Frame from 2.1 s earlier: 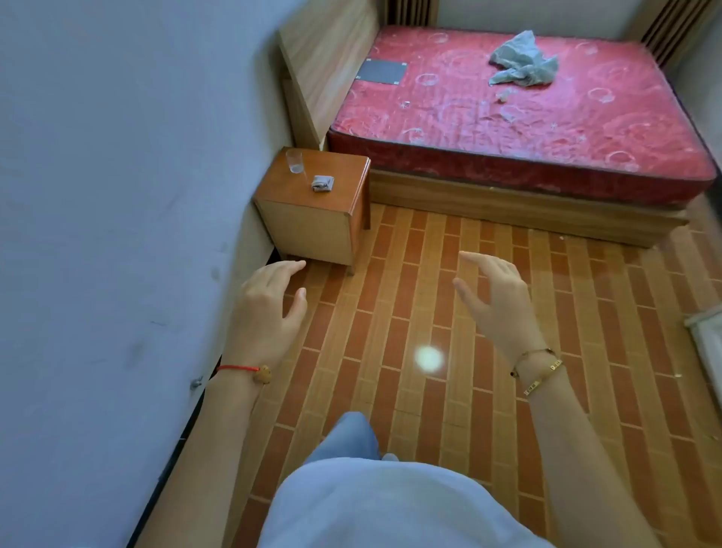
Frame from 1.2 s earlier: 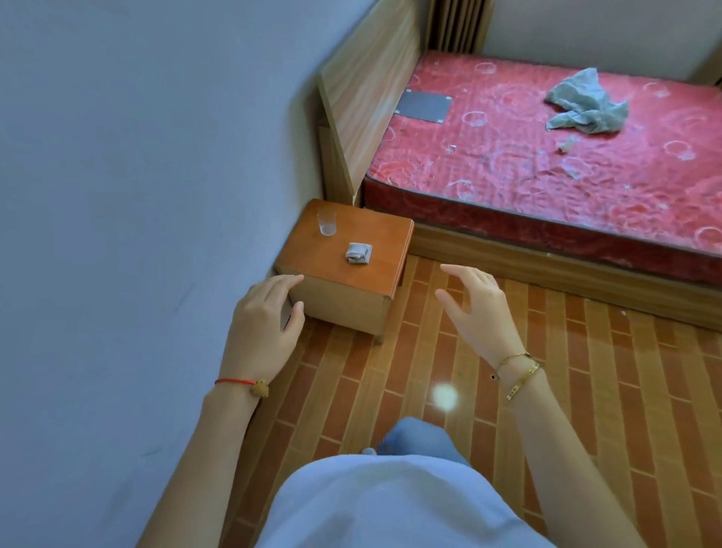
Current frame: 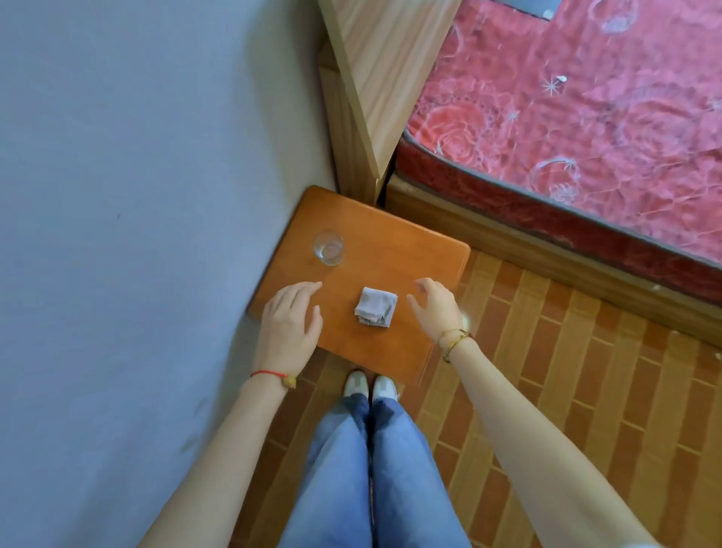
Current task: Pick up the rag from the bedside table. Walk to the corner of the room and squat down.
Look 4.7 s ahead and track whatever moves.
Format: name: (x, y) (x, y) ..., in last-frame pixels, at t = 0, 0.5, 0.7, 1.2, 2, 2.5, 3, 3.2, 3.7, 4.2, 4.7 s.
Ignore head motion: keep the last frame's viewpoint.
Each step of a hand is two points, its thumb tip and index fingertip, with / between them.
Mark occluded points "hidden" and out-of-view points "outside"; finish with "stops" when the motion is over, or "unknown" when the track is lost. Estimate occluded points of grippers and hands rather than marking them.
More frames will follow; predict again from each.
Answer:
small folded gray rag: (376, 307) (374, 306) (371, 305) (399, 308) (590, 475) outside outside outside outside outside hidden
left hand: (311, 309)/(316, 286) (323, 306)/(326, 290) (322, 311)/(325, 293) (302, 310)/(310, 283) (438, 393)/(465, 365) outside outside outside outside outside unknown
right hand: (411, 294)/(417, 282) (383, 305)/(393, 298) (383, 306)/(386, 300) (411, 309)/(409, 309) (625, 495)/(606, 462) outside outside outside outside outside unknown

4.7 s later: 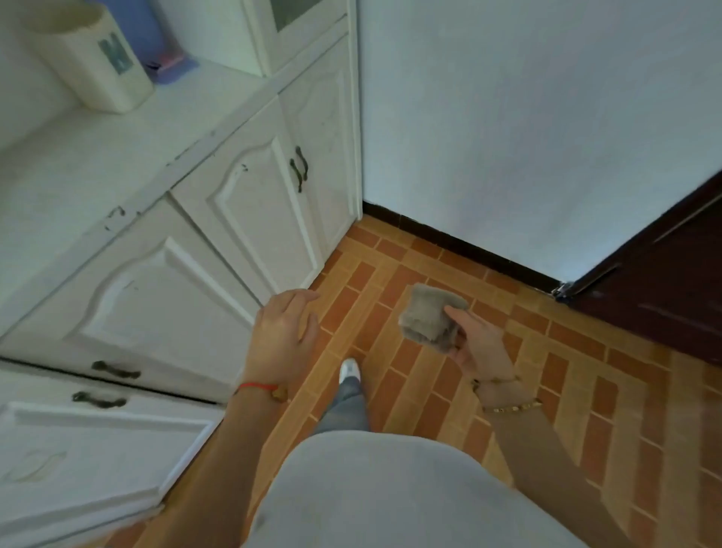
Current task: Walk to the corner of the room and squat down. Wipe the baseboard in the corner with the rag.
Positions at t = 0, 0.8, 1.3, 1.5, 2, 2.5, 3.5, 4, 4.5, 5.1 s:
small folded gray rag: (432, 316) (419, 144) (437, 104) (438, 83) (412, 127) (392, 194) (374, 214) (377, 213) (372, 210) (371, 210)
left hand: (310, 312)/(316, 299) (339, 117)/(343, 117) (364, 87)/(365, 89) (370, 77)/(370, 77) (358, 121)/(358, 120) (362, 202)/(360, 201) (367, 246)/(364, 240) stops
right hand: (444, 308)/(439, 304) (428, 140)/(425, 137) (446, 96)/(441, 104) (446, 77)/(442, 78) (417, 122)/(414, 127) (392, 191)/(393, 191) (379, 216)/(375, 217) (383, 218)/(378, 215) (379, 215)/(373, 211) (379, 215)/(373, 211)

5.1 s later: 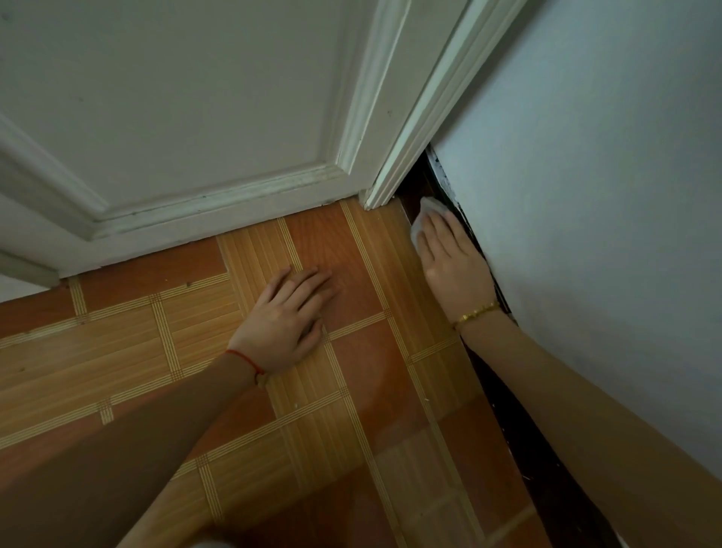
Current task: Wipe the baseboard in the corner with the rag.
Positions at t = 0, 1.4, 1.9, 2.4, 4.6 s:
small folded gray rag: (429, 218) (427, 183) (462, 292) (416, 188) (454, 253)
left hand: (320, 318)/(333, 283) (320, 319)/(334, 286) (321, 319)/(333, 287) (320, 318)/(333, 286) (337, 344)/(342, 303)
right hand: (441, 252)/(434, 224) (434, 217)/(435, 196) (472, 320)/(466, 289) (412, 223)/(413, 206) (456, 284)/(456, 256)

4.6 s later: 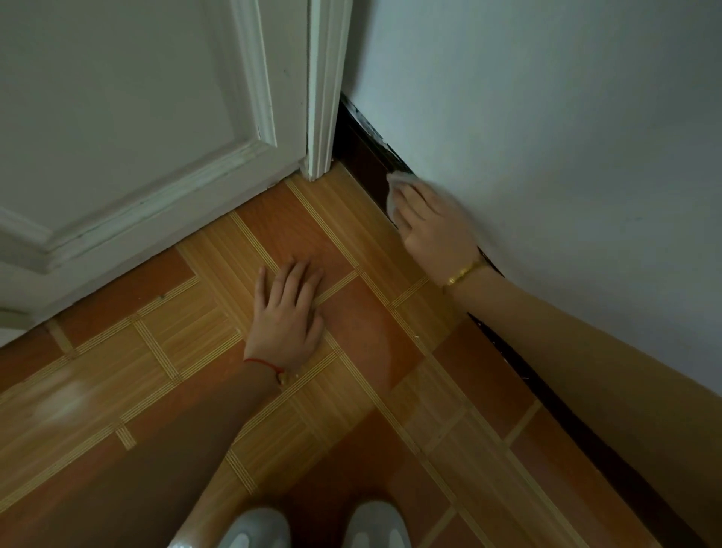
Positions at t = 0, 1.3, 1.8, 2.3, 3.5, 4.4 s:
small folded gray rag: (399, 191) (384, 183) (436, 249) (431, 235) (369, 155) (423, 223)
left hand: (319, 309)/(314, 272) (321, 308)/(316, 271) (322, 309)/(316, 271) (321, 308)/(316, 270) (322, 309)/(317, 271) (345, 341)/(343, 302)
right hand: (409, 218)/(403, 194) (399, 219)/(391, 206) (443, 270)/(439, 249) (443, 257)/(436, 237) (383, 183)/(382, 170) (434, 247)/(425, 228)

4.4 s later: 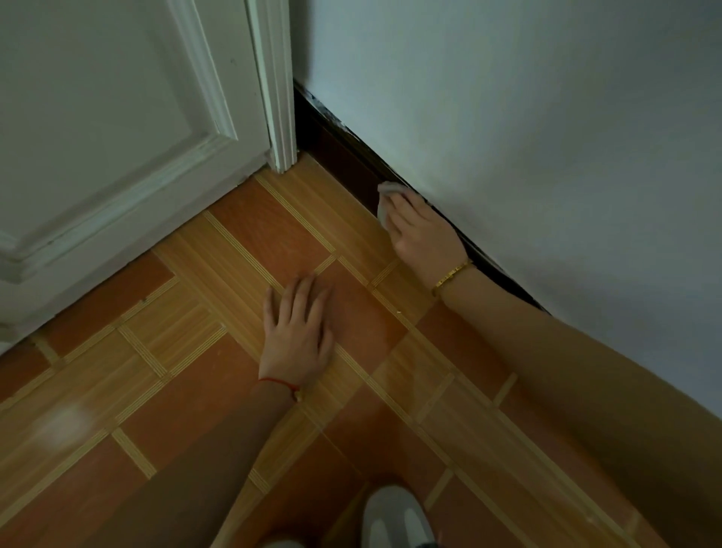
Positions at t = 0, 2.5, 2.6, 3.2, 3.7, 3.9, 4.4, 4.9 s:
small folded gray rag: (390, 199) (338, 156) (366, 184) (358, 161) (412, 228) (451, 269) (395, 211) (474, 293)
right hand: (402, 220)/(393, 204) (351, 182)/(352, 177) (388, 212)/(378, 200) (379, 194)/(373, 175) (441, 256)/(426, 234) (464, 286)/(463, 267) (407, 236)/(402, 230) (478, 313)/(471, 294)

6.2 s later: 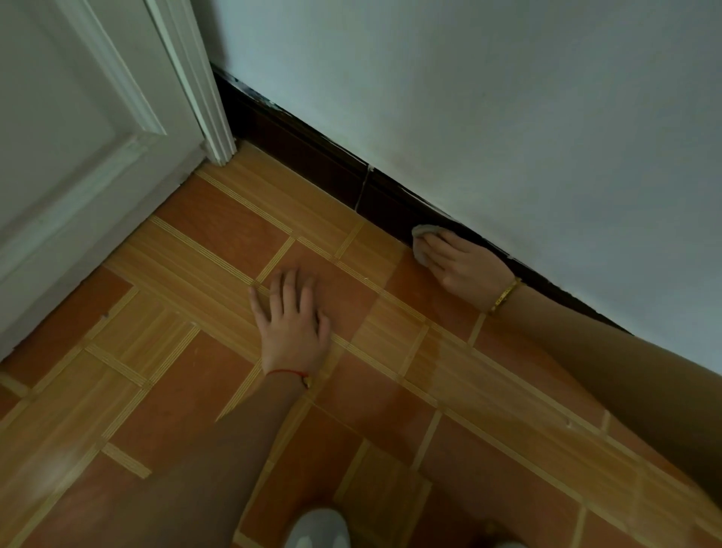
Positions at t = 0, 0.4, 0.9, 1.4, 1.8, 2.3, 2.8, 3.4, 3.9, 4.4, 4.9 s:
small folded gray rag: (424, 240) (347, 184) (411, 228) (374, 196) (417, 226) (356, 177) (457, 257) (439, 246) (478, 269) (467, 252) (428, 228)
left hand: (320, 308)/(308, 278) (322, 308)/(308, 277) (324, 308)/(310, 275) (323, 308)/(311, 275) (323, 308)/(311, 275) (323, 308)/(310, 274) (321, 307)/(309, 279) (352, 333)/(343, 304) (392, 344)/(381, 311) stops
right hand: (436, 262)/(422, 243) (362, 210)/(355, 197) (430, 245)/(419, 225) (404, 230)/(386, 206) (436, 242)/(422, 223) (383, 209)/(369, 190) (476, 271)/(466, 255) (460, 269)/(450, 251) (496, 290)/(485, 272) (483, 270)/(469, 248) (441, 255)/(431, 237)

